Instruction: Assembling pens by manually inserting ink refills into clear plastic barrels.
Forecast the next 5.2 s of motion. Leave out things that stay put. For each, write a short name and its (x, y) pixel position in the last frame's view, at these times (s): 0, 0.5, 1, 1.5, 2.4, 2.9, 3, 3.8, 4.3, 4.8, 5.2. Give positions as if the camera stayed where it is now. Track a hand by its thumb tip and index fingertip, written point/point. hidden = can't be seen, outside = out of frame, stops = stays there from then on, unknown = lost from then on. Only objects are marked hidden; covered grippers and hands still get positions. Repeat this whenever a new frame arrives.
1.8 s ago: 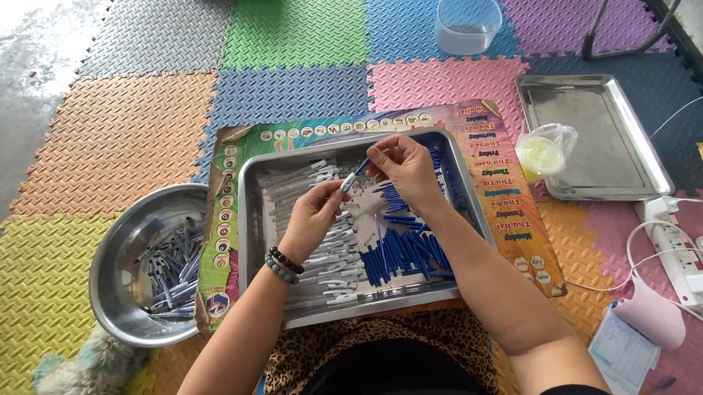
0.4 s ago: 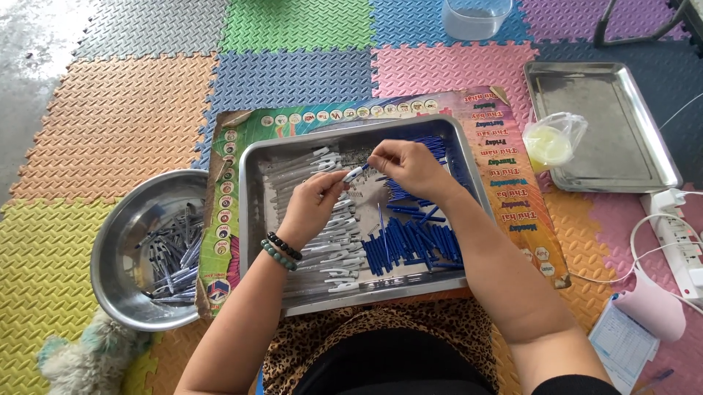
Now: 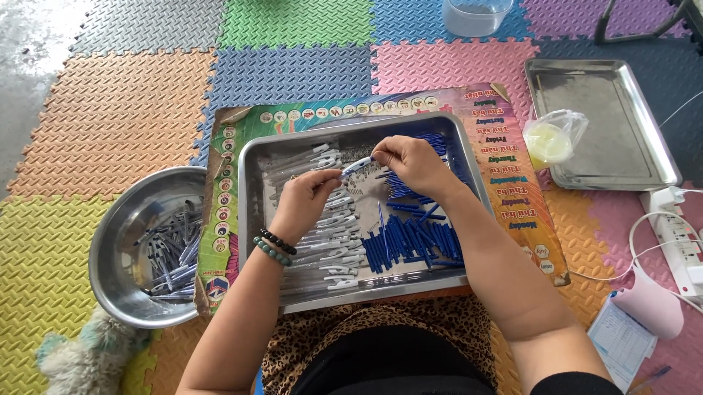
clear pen barrel with white clip: hidden hidden hidden hidden hidden (332, 207) (335, 186) (344, 185) (333, 181) (345, 189) (348, 188)
thin blue ink refill: (380, 215) (380, 215) (380, 215) (380, 215) (380, 215) (380, 215) (380, 215) (380, 215) (379, 178) (379, 134) (375, 136)
left hand: (334, 184)/(341, 176) (335, 182)/(342, 174) (338, 183)/(344, 174) (337, 181)/(343, 172) (244, 201)/(250, 189) (327, 215)/(329, 206) (333, 192)/(336, 183) (339, 189)/(342, 182) (330, 180)/(333, 171) (343, 189)/(346, 176) (344, 196)/(349, 179)
right hand: (376, 151)/(374, 163) (375, 150)/(373, 164) (376, 149)/(380, 175) (372, 146)/(371, 169) (369, 216)/(371, 210) (364, 172)/(363, 171) (366, 162)/(363, 162) (361, 173)/(354, 169) (386, 233)/(383, 232) (375, 140)/(375, 132) (371, 153)/(387, 100)

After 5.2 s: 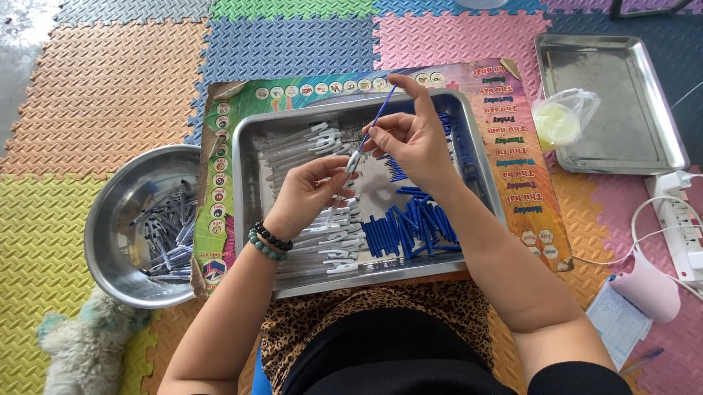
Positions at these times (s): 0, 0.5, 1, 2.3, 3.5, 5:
left hand: (344, 179)/(350, 161) (337, 169)/(334, 141) (342, 174)/(341, 144) (349, 181)/(353, 158) (338, 176)/(344, 163) (150, 217)/(142, 203)
right hand: (373, 134)/(392, 77) (401, 196)/(397, 190) (381, 161)/(378, 151) (375, 134)/(372, 118) (378, 132)/(378, 133) (359, 178)/(363, 172)

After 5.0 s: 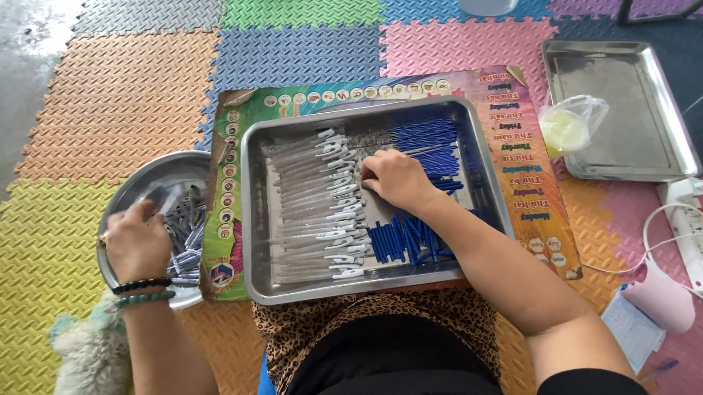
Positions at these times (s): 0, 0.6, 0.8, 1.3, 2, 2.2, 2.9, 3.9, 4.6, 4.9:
clear pen barrel with white clip: hidden hidden (340, 170) (350, 170) (342, 168) (344, 170) (345, 172) (343, 170) (339, 174) (346, 185)
thin blue ink refill: hidden hidden hidden hidden hidden (403, 156) (378, 154) hidden hidden hidden
left hand: (158, 220)/(151, 206) (324, 200)/(326, 189) (342, 182)/(339, 164) (351, 185)/(350, 166) (344, 181)/(345, 162) (344, 181)/(346, 162) (343, 184)/(347, 165) (342, 180)/(345, 160) (341, 185)/(340, 165) (347, 193)/(352, 175)
right hand: (365, 182)/(368, 176) (381, 152)/(375, 151) (377, 144)/(376, 141) (371, 154)/(364, 150) (418, 171)/(419, 163) (420, 170)/(423, 168) (388, 147)/(388, 147) (419, 269)/(423, 266) (399, 262)/(403, 254) (418, 279)/(422, 278)

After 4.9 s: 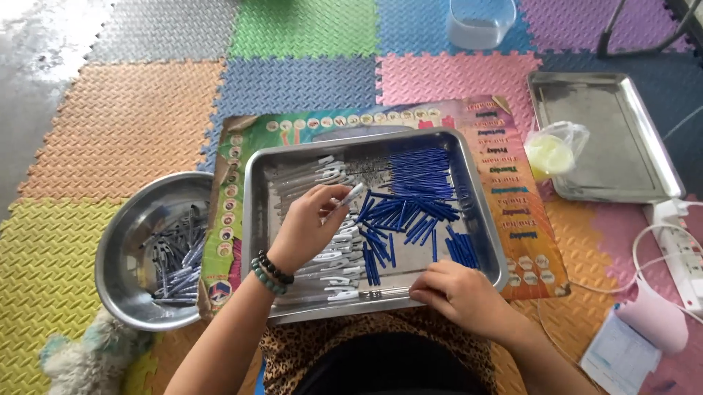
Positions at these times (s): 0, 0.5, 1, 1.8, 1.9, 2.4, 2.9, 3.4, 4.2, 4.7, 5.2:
clear pen barrel with white clip: (344, 202) (337, 207) (351, 224) (366, 245) (368, 246) (364, 246) (366, 244) (369, 248) hidden hidden hidden
blue pen plunger: hidden hidden (396, 240) (390, 225) (392, 225) (387, 219) (386, 226) hidden hidden hidden hidden
left hand: (345, 210)/(349, 192) (341, 219)/(342, 203) (355, 237)/(355, 217) (362, 257)/(366, 238) (363, 258)/(367, 238) (362, 257)/(366, 237) (363, 256)/(366, 243) (363, 260)/(366, 250) (188, 236)/(174, 216) (321, 259)/(327, 249) (336, 236)/(334, 212)
right hand: (415, 295)/(418, 293) (438, 244)/(438, 241) (401, 249)/(406, 244) (403, 223)/(398, 219) (399, 223)/(394, 209) (392, 216)/(393, 204) (390, 227)/(391, 223) (395, 234)/(393, 233) (400, 194)/(399, 189) (375, 188)/(380, 184) (367, 193)/(372, 190)

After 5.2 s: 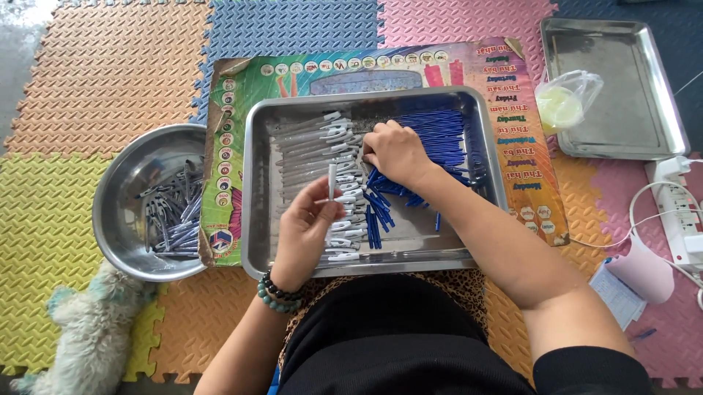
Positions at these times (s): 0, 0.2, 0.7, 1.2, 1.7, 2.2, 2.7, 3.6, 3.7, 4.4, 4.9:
clear pen barrel with white clip: (332, 192) (340, 195) (354, 201) stops
left hand: (334, 202)/(332, 177) (340, 207)/(341, 186) (351, 215)/(354, 192) (352, 217)/(356, 193) (351, 220)/(356, 197) stops
right hand: (367, 157)/(373, 153) (376, 150)/(379, 148) (391, 153)/(384, 149) (391, 157)/(386, 146) (381, 174)/(376, 160) (377, 184)/(371, 171) (455, 144)/(448, 148) (414, 164)/(406, 165) (412, 163)/(403, 166) (385, 183)/(389, 176) (391, 202)/(383, 192)

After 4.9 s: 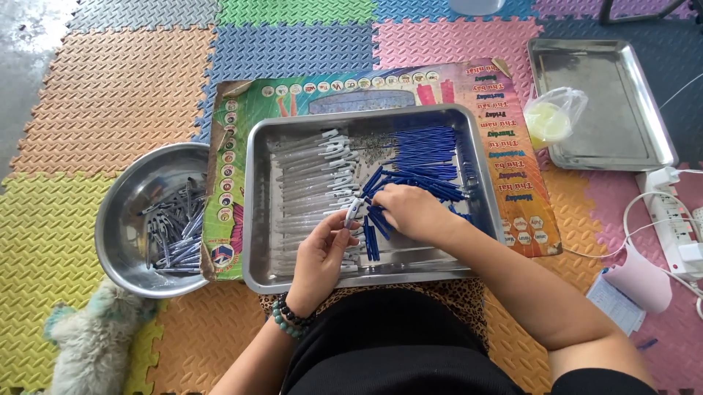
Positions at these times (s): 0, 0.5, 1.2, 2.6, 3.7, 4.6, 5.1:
small bunch of blue pen parts: hidden (378, 195) (530, 94) hidden hidden hidden hidden
blue pen plunger: hidden hidden hidden (369, 191) (374, 206) hidden hidden
left hand: (345, 232)/(351, 211) (345, 233)/(350, 212) (349, 234)/(352, 210) (346, 230)/(352, 209) (353, 235)/(357, 218) (347, 236)/(353, 217) (133, 226)/(111, 210)
right hand: (386, 213)/(378, 203) (379, 192)/(369, 168) (537, 93)/(560, 66) (376, 180)/(371, 176) (379, 202)/(376, 209) (393, 198)/(383, 192) (367, 170)/(371, 169)

